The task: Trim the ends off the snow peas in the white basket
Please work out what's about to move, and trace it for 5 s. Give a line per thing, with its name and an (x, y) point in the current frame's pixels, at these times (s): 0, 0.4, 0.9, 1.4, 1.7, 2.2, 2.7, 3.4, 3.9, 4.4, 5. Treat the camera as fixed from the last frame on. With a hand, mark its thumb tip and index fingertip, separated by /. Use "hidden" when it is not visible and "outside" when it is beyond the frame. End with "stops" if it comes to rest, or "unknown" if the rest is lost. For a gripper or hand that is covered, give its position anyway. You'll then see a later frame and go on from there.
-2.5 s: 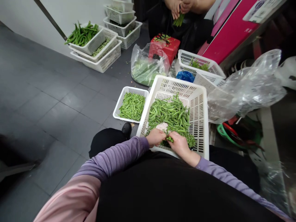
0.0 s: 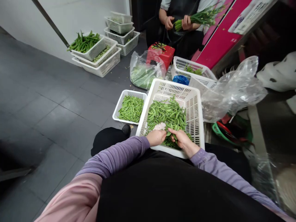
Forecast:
handful of green snow peas: (174, 138) (173, 138) (177, 138) (176, 136) (173, 136) (168, 124) (174, 132) (176, 139) (185, 134) (182, 136) (176, 136)
left hand: (166, 136)/(164, 136) (165, 140)/(165, 139) (159, 129)/(165, 122) (161, 135)/(158, 136) (167, 132)/(166, 137) (160, 140)/(162, 140) (165, 132)/(165, 136) (167, 136)/(167, 141) (165, 139)/(171, 134) (167, 138)/(167, 143) (165, 134)/(164, 137)
right hand: (168, 129)/(172, 132) (167, 135)/(170, 137) (172, 136)/(175, 137) (174, 137)/(171, 132) (165, 138)/(166, 137) (170, 125)/(170, 124) (172, 133)/(169, 131) (171, 140)/(169, 138) (182, 130)/(182, 127) (178, 133)/(176, 132) (170, 133)/(171, 133)

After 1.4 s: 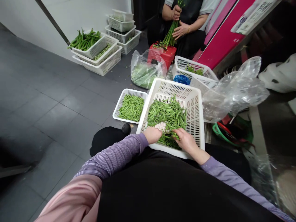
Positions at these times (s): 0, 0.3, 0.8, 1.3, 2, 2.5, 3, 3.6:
handful of green snow peas: (176, 136) (173, 136) (168, 124) (174, 132) (176, 139) (185, 134) (182, 136) (176, 135)
left hand: (161, 135)/(158, 135) (167, 132)/(166, 136) (160, 139)/(162, 139) (165, 132)/(165, 135) (167, 136)/(167, 140) (165, 138)/(171, 133) (167, 137)/(167, 142) (165, 133)/(164, 136)
right hand: (174, 136)/(171, 132) (165, 137)/(166, 136) (170, 124)/(170, 124) (172, 132)/(169, 130) (171, 139)/(169, 137) (182, 130)/(182, 127) (178, 133)/(176, 131) (170, 132)/(171, 132)

